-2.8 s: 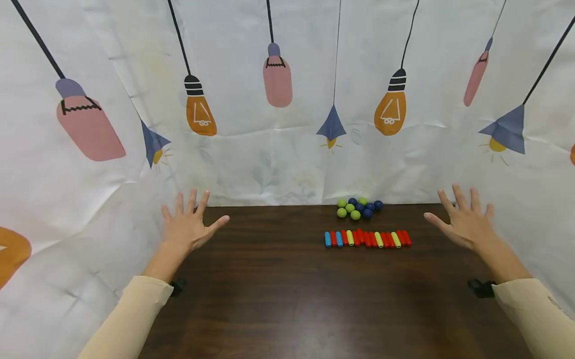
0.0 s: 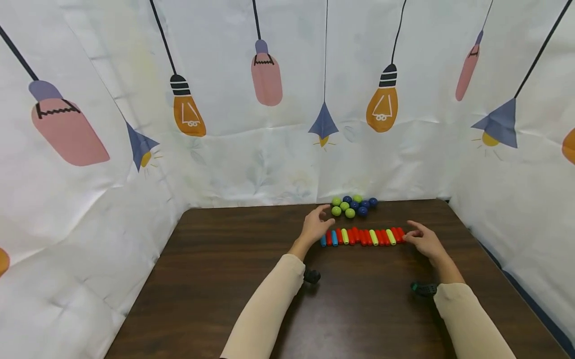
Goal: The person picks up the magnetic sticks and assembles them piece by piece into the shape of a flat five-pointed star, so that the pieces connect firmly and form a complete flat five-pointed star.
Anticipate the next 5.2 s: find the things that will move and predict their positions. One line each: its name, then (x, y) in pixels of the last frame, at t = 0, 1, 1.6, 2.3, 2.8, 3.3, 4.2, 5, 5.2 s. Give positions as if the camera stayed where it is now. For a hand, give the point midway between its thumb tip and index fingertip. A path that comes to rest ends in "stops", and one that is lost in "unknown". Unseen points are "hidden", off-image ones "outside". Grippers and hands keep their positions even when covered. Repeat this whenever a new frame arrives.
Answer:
green magnetic ball: (336, 211) (336, 211) (334, 212) (323, 215) (302, 219) (293, 229) (297, 233) (301, 240) (300, 244)
red magnetic stick: (402, 234) (407, 233) (409, 235) (407, 234) (409, 233) (401, 219) (320, 233) (313, 240) (311, 241)
left hand: (324, 213) (333, 217) (331, 216) (319, 216) (297, 219) (285, 227) (291, 233) (296, 242) (296, 246)
right hand: (400, 230) (404, 232) (404, 234) (403, 237) (405, 235) (397, 221) (315, 236) (309, 242) (310, 240)

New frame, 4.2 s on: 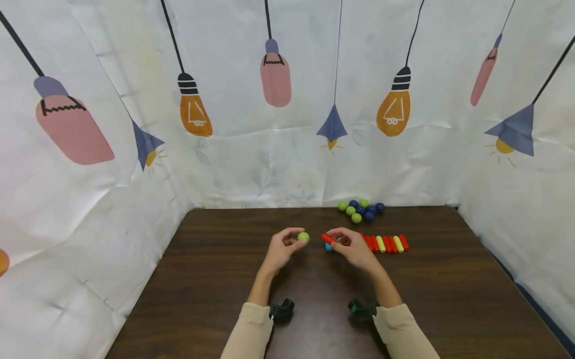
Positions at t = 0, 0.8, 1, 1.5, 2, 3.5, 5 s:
green magnetic ball: (304, 237) (308, 245) (306, 249) (288, 247) stops
red magnetic stick: (329, 239) (321, 246) (319, 247) (302, 245) (298, 247) (298, 249) (297, 252)
green magnetic ball: (356, 218) (356, 218) (356, 218) (356, 218) (356, 218) (355, 223) (314, 256)
left hand: (298, 237) (302, 246) (302, 251) (283, 247) (279, 249) stops
right hand: (321, 241) (315, 247) (317, 245) (345, 232) (366, 226) (345, 223) (303, 258)

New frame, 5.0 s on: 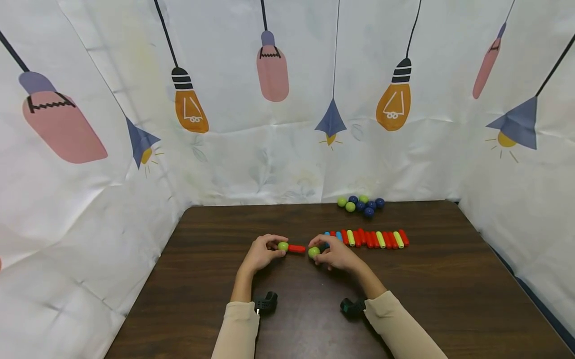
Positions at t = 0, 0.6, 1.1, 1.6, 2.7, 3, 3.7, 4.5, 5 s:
green magnetic ball: (283, 246) (283, 247) (277, 248) (275, 248) (275, 255) stops
green magnetic ball: (314, 253) (310, 254) (304, 248) (299, 239) stops
red magnetic stick: (404, 237) (404, 237) (404, 237) (404, 237) (405, 237) (415, 238) (423, 242) (395, 227) (340, 243)
right hand: (303, 256) (301, 256) (306, 251) (347, 227) (396, 231) (406, 233) (417, 242) (387, 229) (331, 244)

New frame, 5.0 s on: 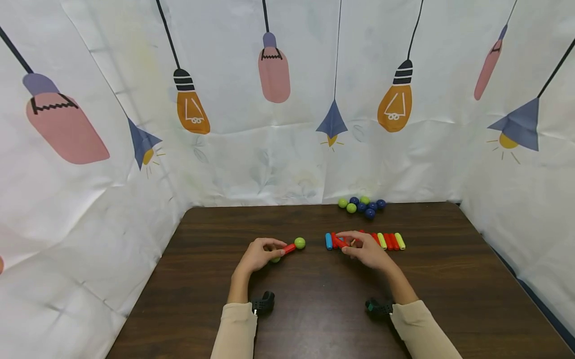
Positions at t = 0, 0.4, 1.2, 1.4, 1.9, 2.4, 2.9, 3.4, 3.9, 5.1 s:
green magnetic ball: (276, 257) (275, 259) (275, 260) (275, 260) (275, 260) (273, 260) (273, 263) (273, 267) (269, 272) (268, 272)
red magnetic stick: (288, 248) (288, 250) (290, 252) (290, 252) (289, 252) (287, 251) (287, 251) (282, 256) (276, 261) (275, 261)
green magnetic ball: (299, 243) (300, 245) (302, 247) (301, 247) (301, 247) (298, 246) (296, 246) (295, 247) (285, 247) (284, 247)
red magnetic stick: (341, 244) (322, 250) (312, 254) (312, 255) (313, 256) (310, 254) (308, 255) (308, 251) (299, 248) (298, 248)
right hand: (332, 245) (311, 252) (303, 257) (305, 258) (311, 255) (349, 229) (370, 219) (369, 215) (362, 213) (364, 221)

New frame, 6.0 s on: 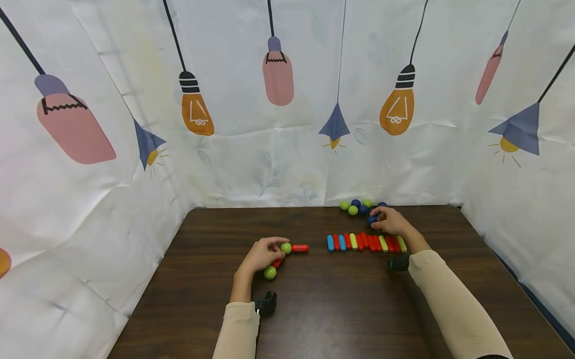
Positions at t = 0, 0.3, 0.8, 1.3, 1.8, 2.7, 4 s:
dark blue magnetic ball: (373, 220) (374, 217) (350, 230) (320, 249) (315, 252) (312, 257) (312, 259)
dark blue magnetic ball: (377, 212) (377, 212) (377, 212) (377, 212) (377, 212) (377, 212) (374, 225)
right hand: (365, 222) (366, 219) (341, 232) (311, 252) (305, 255) (303, 260) (367, 225)

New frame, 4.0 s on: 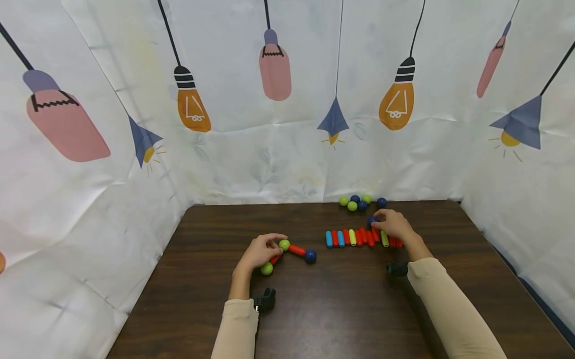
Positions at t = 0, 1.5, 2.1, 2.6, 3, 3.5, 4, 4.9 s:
dark blue magnetic ball: (373, 221) (349, 246) (344, 260) (345, 257) (343, 258) (321, 264) stops
red magnetic stick: (376, 235) (358, 263) (357, 277) (353, 277) (353, 276) (352, 272) (343, 265) (325, 260)
right hand: (366, 222) (342, 249) (338, 264) (338, 262) (337, 261) (339, 260) (337, 265) (320, 267)

